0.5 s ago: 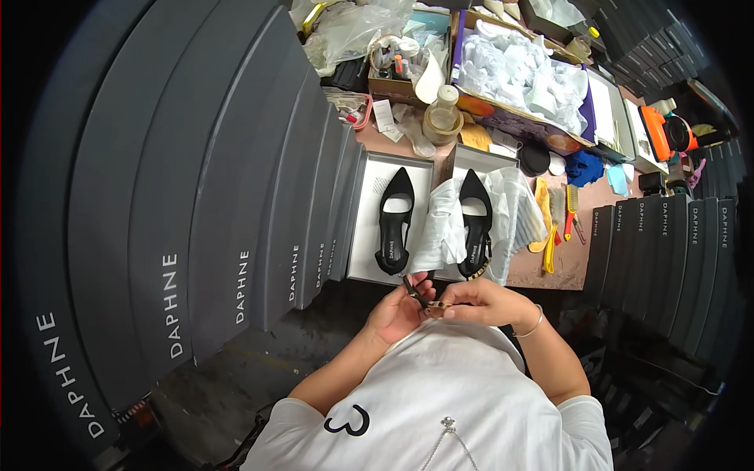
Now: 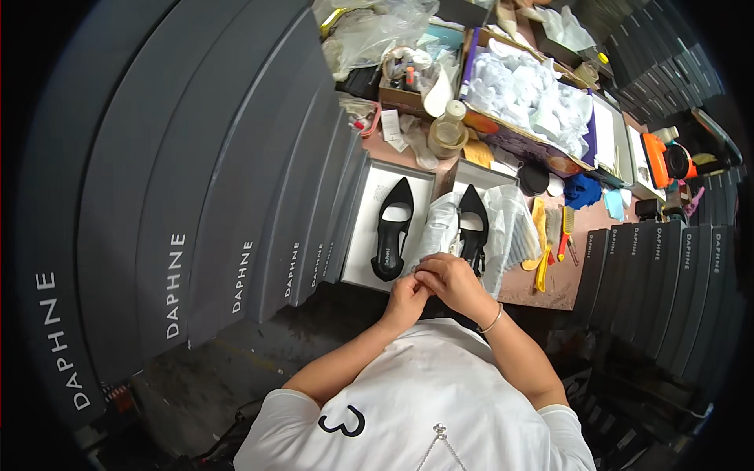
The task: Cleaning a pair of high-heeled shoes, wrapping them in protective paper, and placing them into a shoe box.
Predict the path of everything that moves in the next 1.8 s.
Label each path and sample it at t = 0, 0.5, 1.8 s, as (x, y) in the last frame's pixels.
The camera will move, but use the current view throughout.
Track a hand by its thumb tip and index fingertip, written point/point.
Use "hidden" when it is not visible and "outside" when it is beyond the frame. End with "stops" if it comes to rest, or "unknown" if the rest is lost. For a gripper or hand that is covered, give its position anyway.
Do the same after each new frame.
left hand: (431, 283)/(435, 284) (378, 284)/(376, 274) (361, 249)/(362, 250)
right hand: (424, 276)/(425, 263) (397, 283)/(400, 281) (410, 232)/(406, 226)

